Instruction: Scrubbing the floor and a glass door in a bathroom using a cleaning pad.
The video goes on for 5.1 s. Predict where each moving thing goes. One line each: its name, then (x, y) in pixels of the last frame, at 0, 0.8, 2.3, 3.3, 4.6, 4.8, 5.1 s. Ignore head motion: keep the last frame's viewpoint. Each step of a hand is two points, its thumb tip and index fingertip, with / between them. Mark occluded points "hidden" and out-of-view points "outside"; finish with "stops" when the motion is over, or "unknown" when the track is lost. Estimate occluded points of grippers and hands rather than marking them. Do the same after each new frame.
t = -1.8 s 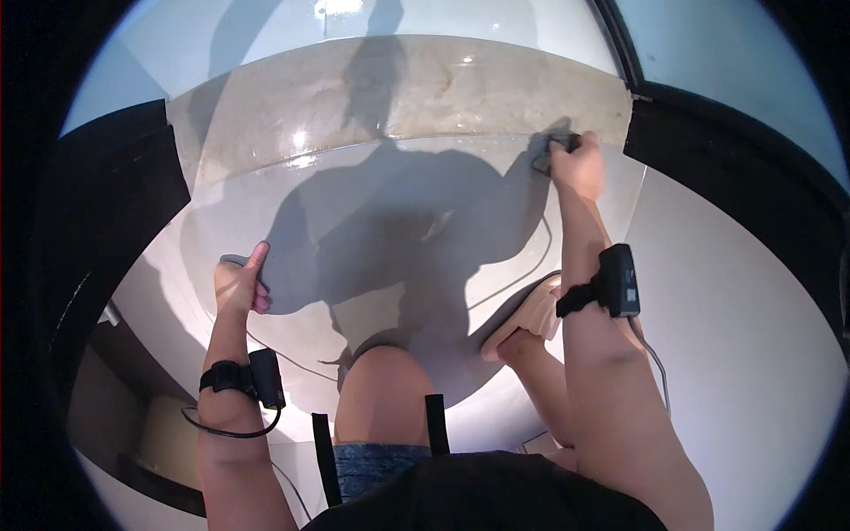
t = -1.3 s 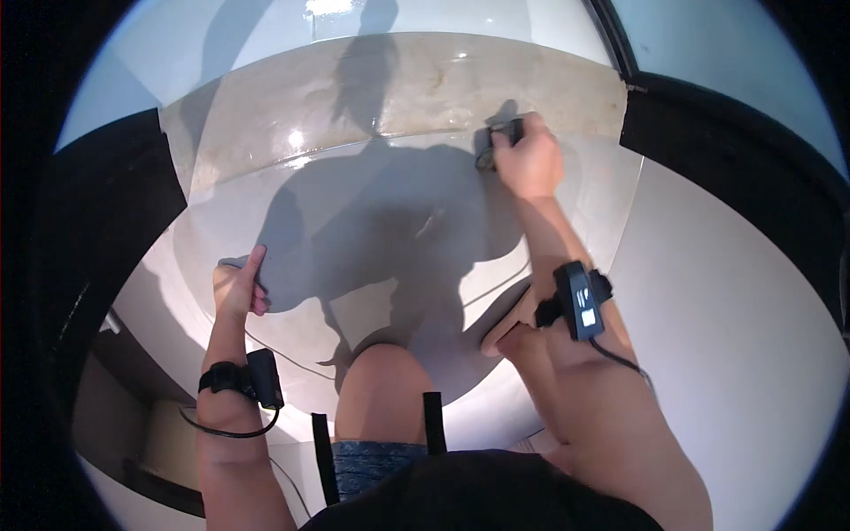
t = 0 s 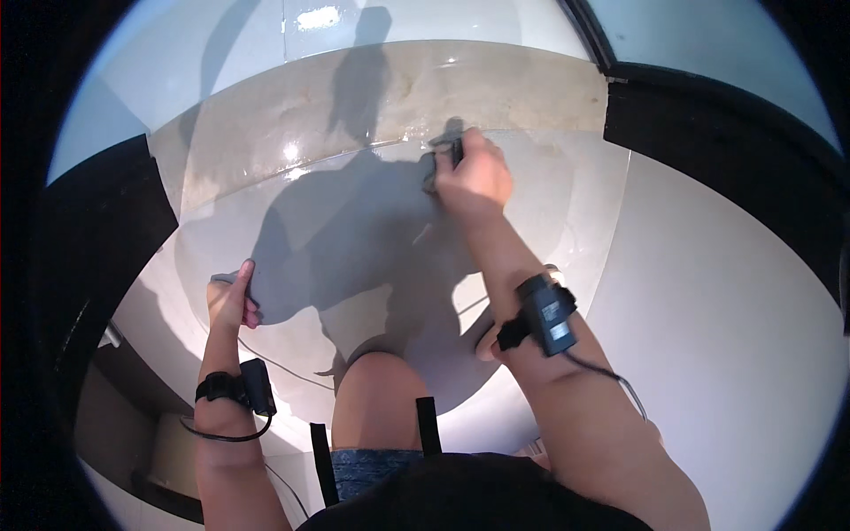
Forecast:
dark brown cleaning sponge: (449, 155) (476, 141) (425, 141) (432, 144) (410, 78) (425, 101) (407, 124)
right hand: (465, 145)/(485, 138) (486, 147)/(501, 140) (413, 132)/(427, 115) (412, 132)/(430, 116) (402, 96)/(419, 79) (408, 93)/(428, 78) (393, 117)/(412, 100)

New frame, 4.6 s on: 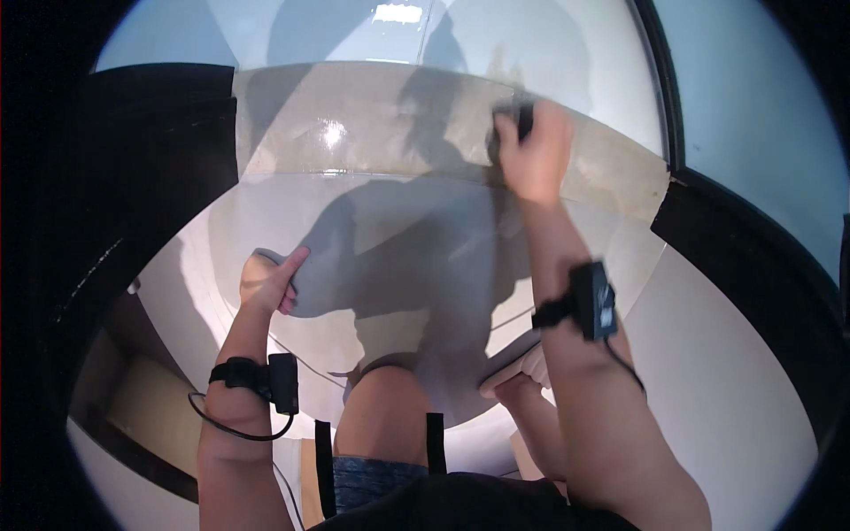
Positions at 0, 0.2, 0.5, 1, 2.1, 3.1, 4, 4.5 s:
dark brown cleaning sponge: (518, 122) (523, 147) (503, 163) (432, 67) (487, 103) (434, 144) (589, 192) (585, 335)
left hand: (306, 249)/(286, 289) (304, 251)/(286, 290) (304, 252)/(285, 289) (306, 251)/(286, 288) (307, 250)/(285, 289) (306, 253)/(287, 292) (296, 233)/(282, 279) (558, 361)/(552, 312)
right hand: (505, 135)/(526, 126) (510, 134)/(532, 127) (492, 152)/(516, 143) (430, 89)/(449, 74) (488, 113)/(509, 114) (436, 158)/(434, 141) (579, 198)/(598, 185) (596, 335)/(589, 303)

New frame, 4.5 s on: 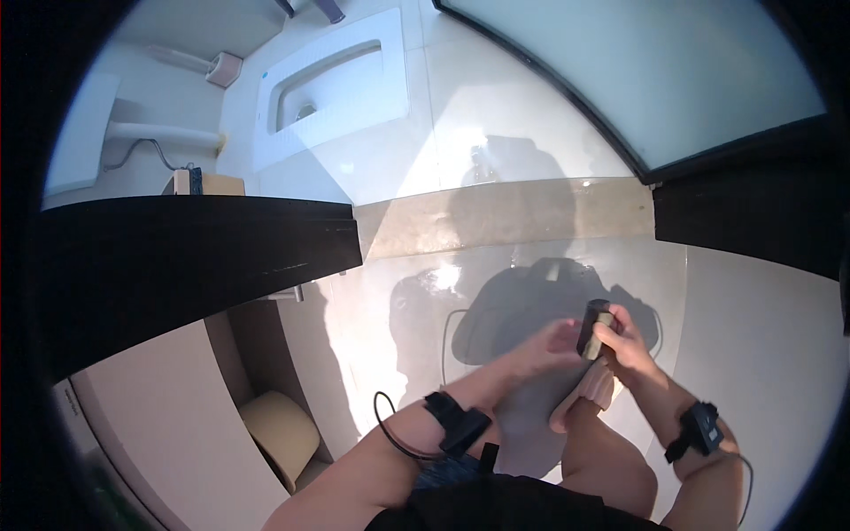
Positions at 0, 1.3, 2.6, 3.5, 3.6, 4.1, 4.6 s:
dark brown cleaning sponge: (595, 329) (459, 279) (439, 183) (437, 153) (444, 182) (433, 133) (429, 96)
left hand: (573, 353)/(571, 322) (474, 286)/(458, 270) (441, 184)/(434, 182) (431, 165)/(430, 160) (438, 184)/(436, 178) (430, 148)/(426, 144) (429, 104)/(421, 104)
right hand: (596, 322)/(596, 306) (637, 338)/(635, 325) (670, 335)/(664, 341) (672, 330)/(667, 334) (672, 332)/(668, 337) (673, 327)/(667, 334) (677, 327)/(675, 329)

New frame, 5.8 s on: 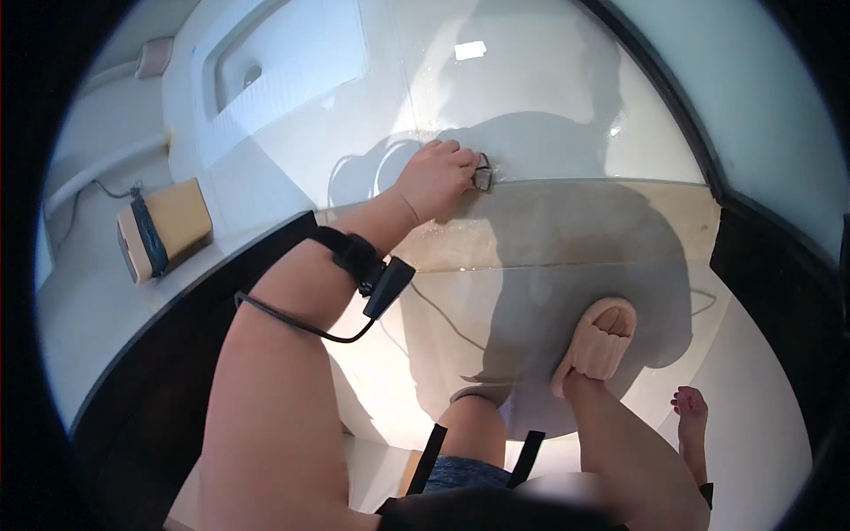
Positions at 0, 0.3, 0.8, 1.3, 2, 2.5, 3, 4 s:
dark brown cleaning sponge: (479, 173) (405, 185) (570, 162) (529, 85) (387, 166) (392, 169) (387, 172) outside
left hand: (454, 191)/(456, 181) (397, 201)/(409, 177) (556, 177)/(565, 168) (524, 105)/(521, 91) (398, 171)/(386, 177) (399, 175)/(392, 178) (404, 176)/(382, 181) outside/(258, 513)
right hand: (680, 396)/(679, 390) (682, 396)/(682, 388) (678, 384)/(680, 378) (671, 395)/(671, 390) (659, 359)/(658, 355) (658, 319)/(657, 314) (691, 412)/(690, 404) unknown

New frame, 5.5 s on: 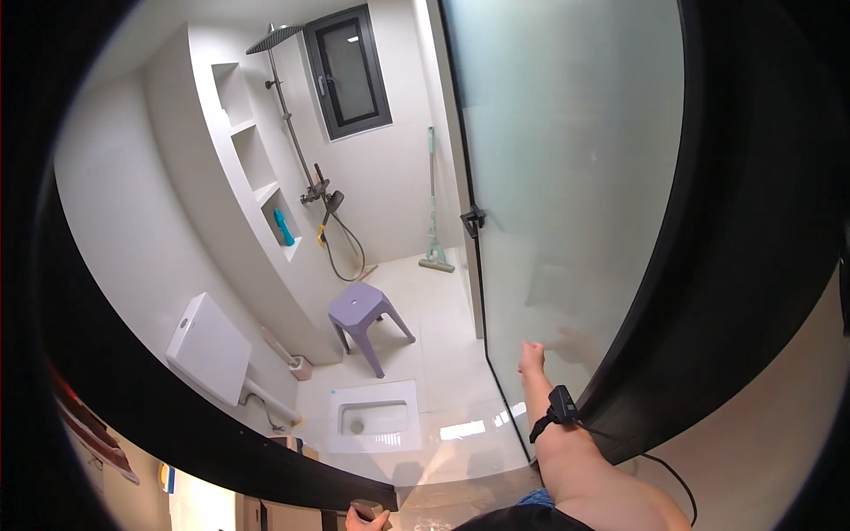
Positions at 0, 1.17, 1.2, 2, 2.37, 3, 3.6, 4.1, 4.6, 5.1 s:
dark brown cleaning sponge: (368, 510) (438, 385) (445, 376) (611, 160) (605, 196) (605, 187) (621, 190) (615, 156) (623, 183) (621, 182)
black-framed frosted glass door: (564, 186) (564, 186) (564, 186) (600, 185) (598, 179) (608, 187) (615, 189) (631, 202) stops
left hand: (381, 511)/(369, 508) (446, 398)/(431, 370) (454, 391)/(437, 358) (612, 186)/(609, 162) (606, 204)/(607, 185) (607, 194)/(604, 176) (616, 196)/(617, 173) (617, 177)/(617, 154) (627, 198)/(626, 173) (623, 194)/(621, 173)
right hand: (524, 341)/(531, 343) (598, 244)/(644, 200) (591, 255)/(638, 212) (610, 516)/(619, 511) (614, 507)/(624, 503) (607, 504)/(615, 501) (609, 505)/(616, 501) (610, 501)/(618, 498) stops

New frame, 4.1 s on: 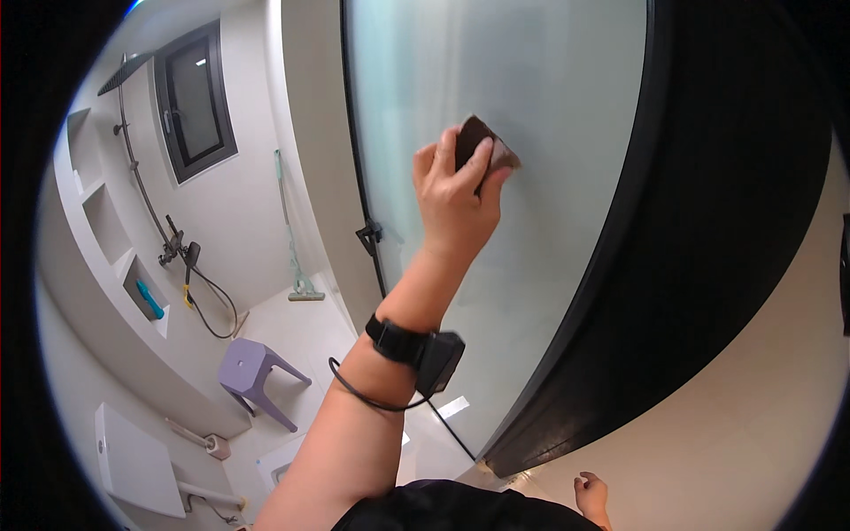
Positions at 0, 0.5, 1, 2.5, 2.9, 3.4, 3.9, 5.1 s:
dark brown cleaning sponge: (485, 149) (497, 179) (494, 179) outside hidden hidden hidden hidden
black-framed frosted glass door: (491, 186) (493, 184) (492, 188) (416, 322) (416, 322) (416, 322) hidden hidden
left hand: (493, 176)/(492, 148) (509, 200)/(507, 170) (502, 196)/(499, 170) outside unknown
right hand: (574, 481)/(581, 475) (572, 482)/(578, 476) (574, 477)/(579, 471) (489, 469)/(486, 467) (437, 504)/(437, 501) outside unknown

